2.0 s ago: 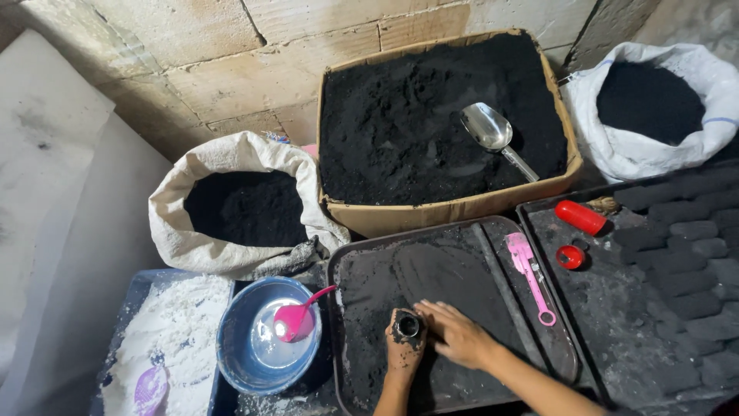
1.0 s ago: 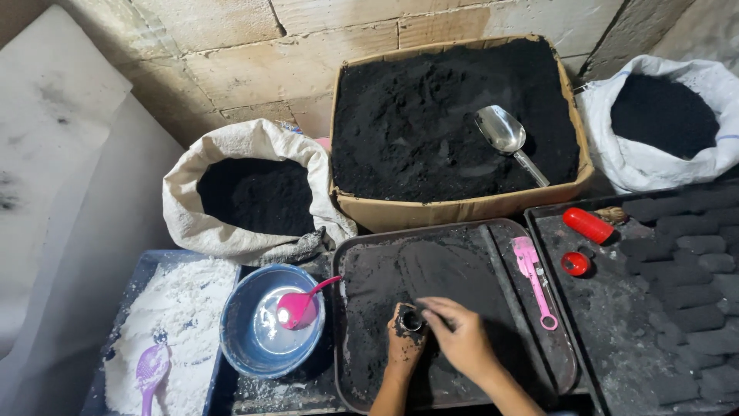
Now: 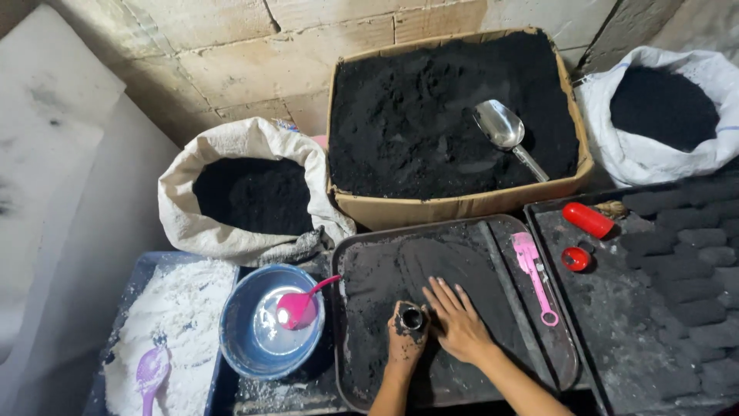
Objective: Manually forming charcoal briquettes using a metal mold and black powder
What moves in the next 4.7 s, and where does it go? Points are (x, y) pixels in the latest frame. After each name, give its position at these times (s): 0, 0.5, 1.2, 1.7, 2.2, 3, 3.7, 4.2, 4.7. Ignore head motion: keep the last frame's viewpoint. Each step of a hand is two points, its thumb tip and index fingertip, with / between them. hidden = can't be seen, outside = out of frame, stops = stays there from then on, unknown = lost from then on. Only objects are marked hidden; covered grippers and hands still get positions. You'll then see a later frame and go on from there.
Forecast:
metal tube mold: (411, 319) (411, 322) (411, 320) (414, 321) (412, 319) (444, 346) (449, 349) (450, 347) (456, 349)
left hand: (424, 307)/(418, 314) (423, 306)/(418, 314) (423, 306)/(417, 314) (415, 314)/(417, 307) (402, 337)/(393, 311) (407, 310)/(397, 285) (438, 315)/(427, 315) (411, 287)/(408, 314) (460, 317)/(464, 327)
right hand: (424, 322)/(424, 287) (420, 267)/(428, 243) (442, 263)/(419, 260) (402, 328)/(404, 304) (402, 328)/(408, 308) (430, 350)/(437, 332) (437, 354)/(443, 335) (437, 352)/(443, 334) (448, 357)/(454, 328)

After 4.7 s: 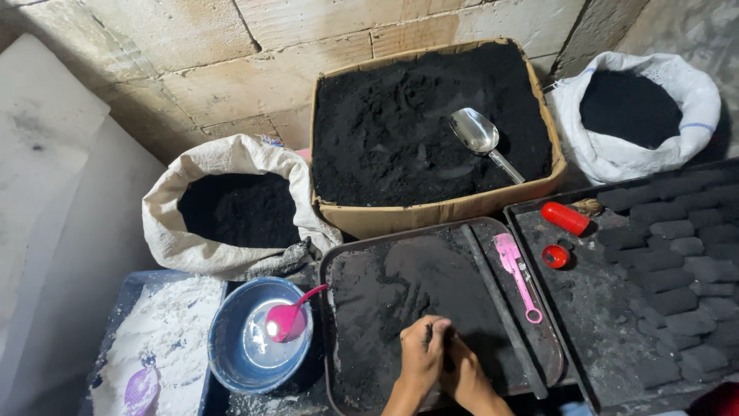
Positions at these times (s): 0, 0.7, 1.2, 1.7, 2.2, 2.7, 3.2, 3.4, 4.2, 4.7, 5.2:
metal tube mold: (446, 351) (436, 350) (435, 352) (412, 342) (401, 336) (400, 334) (393, 337) (392, 340) (391, 339) (395, 339) (422, 359)
left hand: (444, 319)/(449, 328) (453, 349)/(448, 339) (451, 355)/(450, 341) (428, 336)/(421, 341) (418, 342)/(412, 338) (414, 328)/(409, 327) (408, 328)/(403, 329) (407, 330)/(402, 333) (407, 331)/(401, 334) (403, 344)/(395, 323) (374, 345)/(357, 317)
right hand: (438, 360)/(442, 330) (441, 359)/(439, 338) (446, 356)/(439, 332) (433, 358)/(432, 307) (402, 345)/(399, 330) (430, 352)/(433, 299) (409, 330)/(394, 293) (402, 310)/(392, 275) (430, 337)/(396, 310) (381, 345)/(390, 323) (409, 364)/(414, 345)

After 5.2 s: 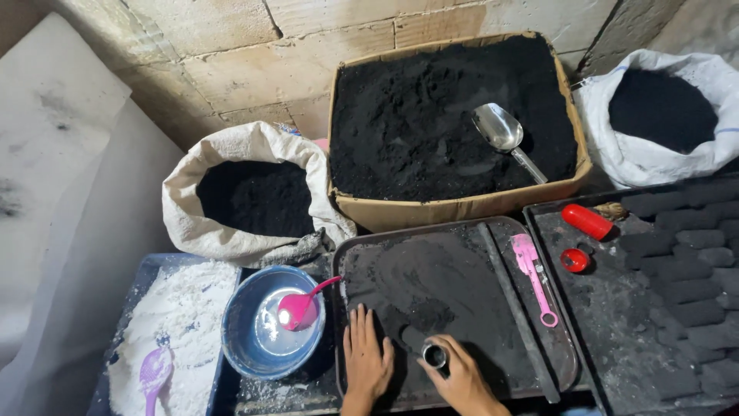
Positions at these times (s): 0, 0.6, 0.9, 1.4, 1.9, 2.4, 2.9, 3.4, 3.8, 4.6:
metal tube mold: (435, 357) (442, 363) (440, 362) (440, 363) (402, 330) (396, 325) stops
left hand: (386, 339)/(370, 311) (464, 329)/(459, 291) (471, 319)/(475, 300) (410, 295)/(420, 286) (400, 360)/(400, 318) (412, 320)/(405, 316) (410, 314)/(405, 320) (410, 312)/(406, 319) (409, 311)/(405, 319) (408, 318)/(403, 321)
right hand: (422, 360)/(428, 343) (427, 364)/(435, 344) (427, 363)/(435, 344) (427, 365)/(435, 345) (403, 336)/(401, 315) (417, 333)/(411, 313) (431, 306)/(432, 280) (463, 324)/(437, 296) (447, 312)/(445, 312) (414, 328)/(395, 331)

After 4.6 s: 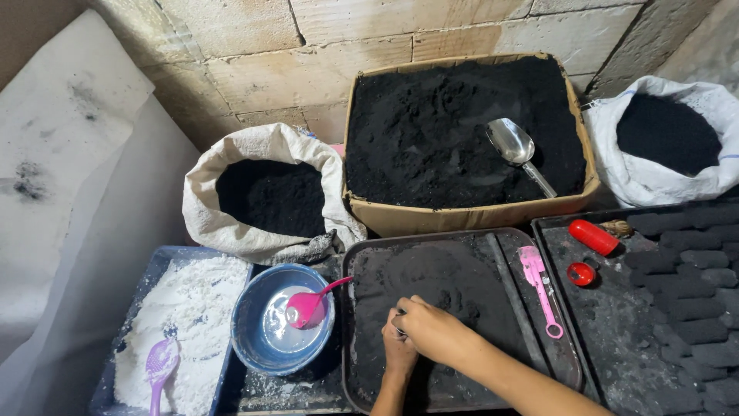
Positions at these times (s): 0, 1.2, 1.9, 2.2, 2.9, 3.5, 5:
right hand: (422, 330)/(404, 331) (438, 343)/(432, 296) (441, 336)/(416, 306) (442, 332)/(438, 328) (436, 337)/(454, 344) (478, 289)/(459, 297) (448, 281)/(440, 301)

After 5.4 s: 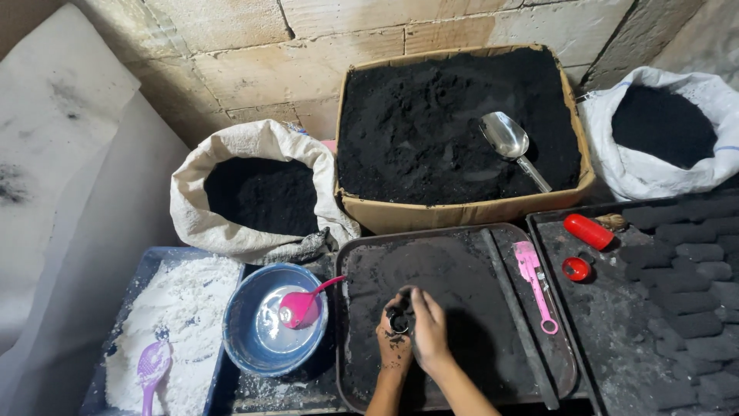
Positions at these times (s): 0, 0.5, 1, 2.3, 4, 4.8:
long dark tamping rod: (520, 317) (520, 317) (520, 317) (491, 264) (385, 293) (384, 294)
left hand: (410, 316)/(401, 300) (404, 312)/(405, 310) (406, 314)/(404, 316) (410, 311)/(404, 318) (418, 362)/(405, 340) unknown
right hand: (421, 287)/(408, 289) (399, 314)/(387, 305) (407, 335)/(401, 322) (463, 255)/(475, 289) (371, 267)/(398, 296) (367, 265)/(394, 298)

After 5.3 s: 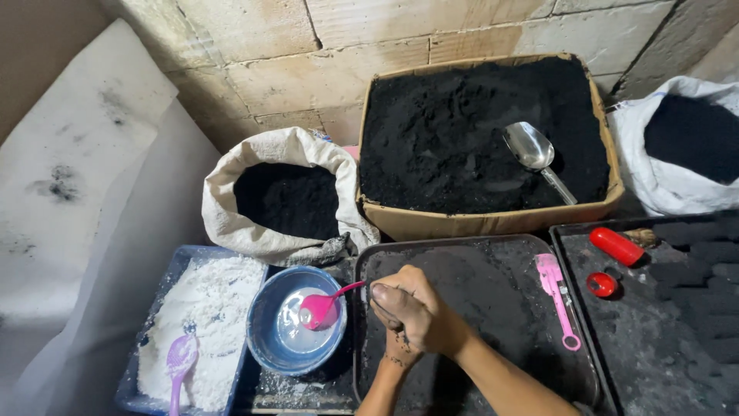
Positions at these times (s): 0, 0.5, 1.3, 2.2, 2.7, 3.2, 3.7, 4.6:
long dark tamping rod: (388, 306) (391, 305) (435, 318) (434, 355) (410, 306) (428, 315) (445, 303) (390, 312)
right hand: (372, 288)/(406, 314) (374, 285)/(403, 319) (404, 304)/(433, 336) (407, 345)/(420, 369) (380, 289)/(417, 314) (398, 291)/(428, 322) (427, 269)/(439, 310) (361, 303)/(399, 324)

